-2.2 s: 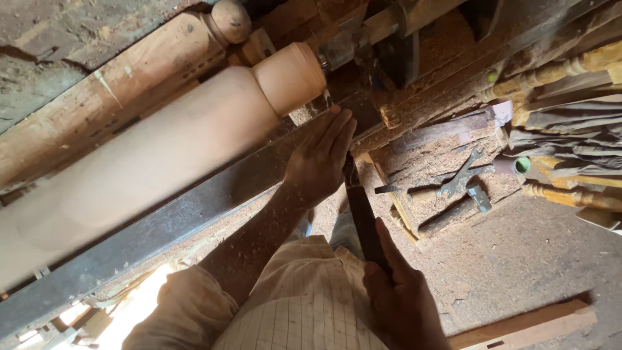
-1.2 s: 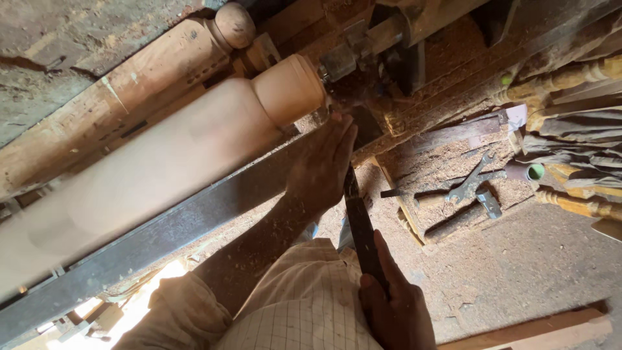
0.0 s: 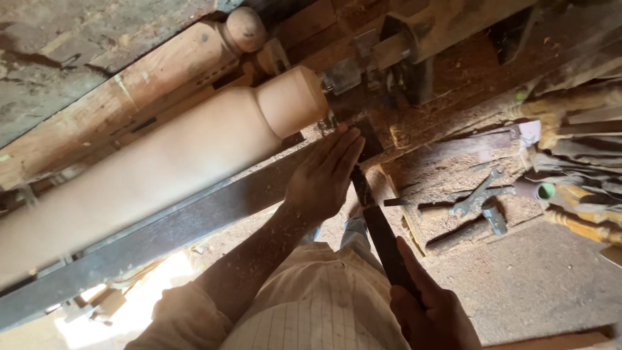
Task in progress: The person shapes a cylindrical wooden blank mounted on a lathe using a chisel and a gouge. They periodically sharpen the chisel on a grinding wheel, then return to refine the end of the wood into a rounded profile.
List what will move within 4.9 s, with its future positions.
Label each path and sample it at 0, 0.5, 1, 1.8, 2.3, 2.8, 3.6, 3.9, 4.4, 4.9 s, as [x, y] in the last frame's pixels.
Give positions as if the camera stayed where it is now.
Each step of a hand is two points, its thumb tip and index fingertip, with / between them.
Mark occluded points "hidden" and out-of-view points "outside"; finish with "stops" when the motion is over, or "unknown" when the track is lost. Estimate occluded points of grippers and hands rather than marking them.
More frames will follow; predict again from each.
long dark-handled turning chisel: [370, 207] [366, 203] [369, 211] [341, 218] [343, 219] [338, 219] [342, 215] [341, 214] [350, 211] [369, 201]
left hand: [349, 166]/[356, 137] [347, 154]/[357, 130] [345, 160]/[359, 137] [338, 170]/[346, 141] [345, 167]/[348, 148] [342, 170]/[345, 144] [347, 171]/[348, 145] [345, 170]/[347, 142] [343, 166]/[349, 137] [346, 162]/[354, 130]
right hand: [390, 288]/[401, 242] [386, 280]/[395, 234] [386, 296]/[394, 236] [338, 287]/[360, 243] [344, 297]/[364, 250] [334, 292]/[360, 249] [341, 292]/[363, 247] [338, 289]/[361, 245] [352, 284]/[371, 240] [386, 275]/[399, 228]

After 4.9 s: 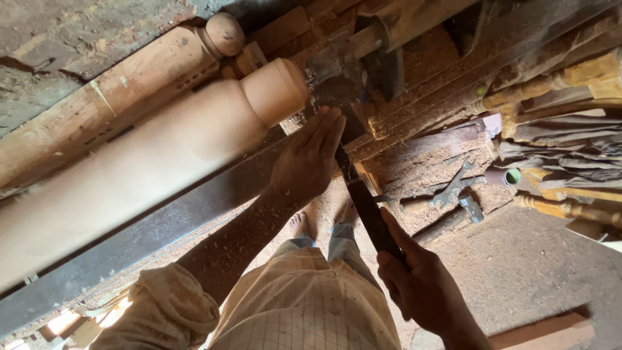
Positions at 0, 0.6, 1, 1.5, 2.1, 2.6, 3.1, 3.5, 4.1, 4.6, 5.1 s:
long dark-handled turning chisel: [356, 186] [352, 183] [353, 181] [357, 180] [355, 177] [363, 172] [363, 174] [362, 173] [365, 165] [367, 166] [377, 174]
left hand: [330, 150]/[336, 118] [324, 143]/[334, 113] [328, 144]/[333, 111] [327, 149]/[334, 112] [338, 141]/[333, 106] [344, 145]/[337, 109] [344, 152]/[339, 115] [341, 150]/[335, 113] [348, 148]/[339, 108] [350, 150]/[342, 111] [345, 137]/[352, 114]
right hand: [377, 254]/[385, 210] [379, 254]/[382, 207] [378, 249]/[378, 199] [386, 249]/[384, 202] [381, 243]/[381, 193] [394, 233]/[390, 188] [400, 239]/[395, 197] [396, 242]/[392, 194] [401, 231]/[397, 183] [405, 230]/[399, 184] [407, 239]/[403, 187]

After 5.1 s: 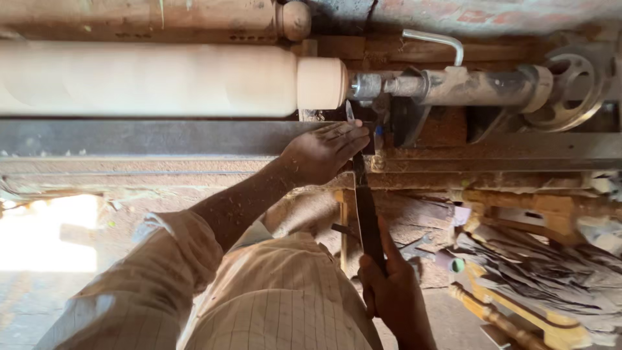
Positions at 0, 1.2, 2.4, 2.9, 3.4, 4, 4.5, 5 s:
long dark-handled turning chisel: [363, 194] [330, 202] [330, 204] [331, 198] [333, 198] [325, 199] [331, 202] [345, 199]
left hand: [351, 152]/[367, 136] [318, 160]/[332, 145] [314, 161]/[335, 146] [318, 160]/[335, 143] [316, 157]/[331, 142] [311, 153]/[328, 142] [318, 155]/[338, 143] [325, 153]/[346, 140]
right hand: [363, 258]/[379, 217] [322, 273]/[350, 234] [319, 273]/[347, 231] [328, 272]/[351, 225] [336, 273]/[357, 226] [318, 272]/[342, 234] [318, 276]/[347, 233] [347, 271]/[372, 230]

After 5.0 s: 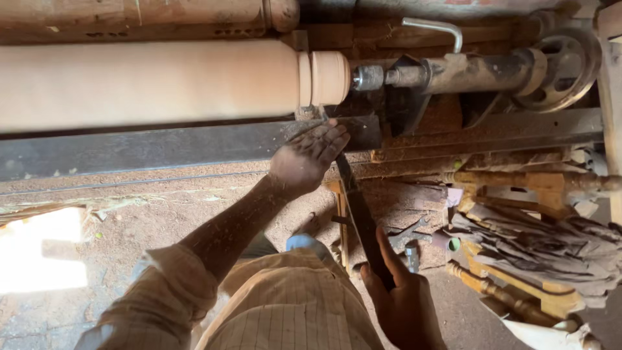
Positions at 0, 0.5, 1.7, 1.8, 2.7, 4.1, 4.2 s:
long dark-handled turning chisel: [353, 194] [359, 190] [352, 192] [353, 191] [353, 191] [370, 192] [378, 190]
left hand: [327, 149]/[349, 135] [321, 157]/[347, 135] [323, 152]/[345, 130] [324, 152]/[344, 131] [315, 147]/[330, 126] [312, 118]/[327, 112] [307, 127]/[334, 121]
right hand: [363, 267]/[383, 223] [377, 264]/[391, 217] [368, 261]/[376, 216] [369, 262]/[377, 214] [374, 258]/[378, 220] [395, 242]/[388, 205] [404, 245]/[397, 208]

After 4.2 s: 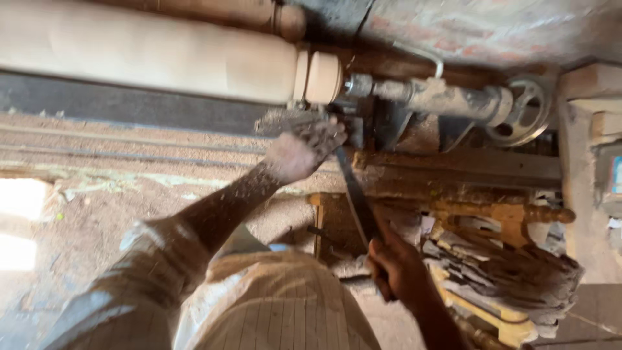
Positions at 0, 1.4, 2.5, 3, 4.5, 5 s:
long dark-handled turning chisel: [355, 191] [350, 183] [343, 181] [333, 190] [370, 191] [355, 195]
left hand: [297, 124]/[323, 123] [295, 128]/[314, 127] [310, 144]/[333, 127] [304, 154]/[330, 137] [332, 156]/[354, 142] [325, 158]/[352, 141]
right hand: [372, 242]/[370, 209] [377, 236]/[375, 208] [365, 231]/[361, 206] [350, 240]/[352, 210] [400, 239]/[396, 219] [371, 255]/[374, 228]

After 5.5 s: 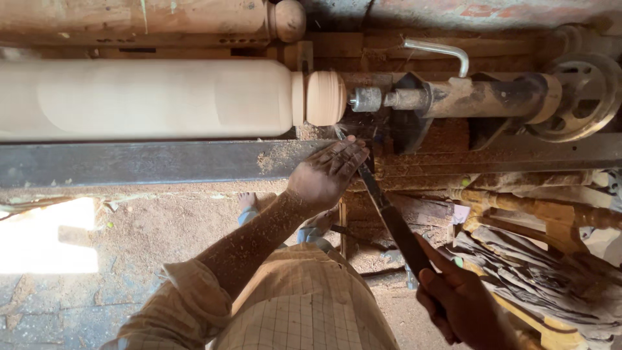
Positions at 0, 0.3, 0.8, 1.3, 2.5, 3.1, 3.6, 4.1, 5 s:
long dark-handled turning chisel: [387, 209] [372, 214] [392, 208] [374, 213] [349, 218] [348, 214] [355, 212] [342, 216] [345, 216]
left hand: [351, 171]/[365, 151] [341, 168]/[365, 149] [352, 171]/[368, 152] [344, 171]/[367, 152] [314, 171]/[338, 159] [313, 171]/[332, 151] [327, 174]/[337, 153] [316, 169]/[332, 152] [314, 171]/[332, 152]
right hand: [423, 268]/[418, 237] [386, 281]/[389, 246] [430, 267]/[422, 235] [396, 276]/[396, 240] [369, 298]/[381, 253] [364, 290]/[373, 248] [382, 284]/[387, 237] [361, 290]/[368, 242] [363, 293]/[370, 252]

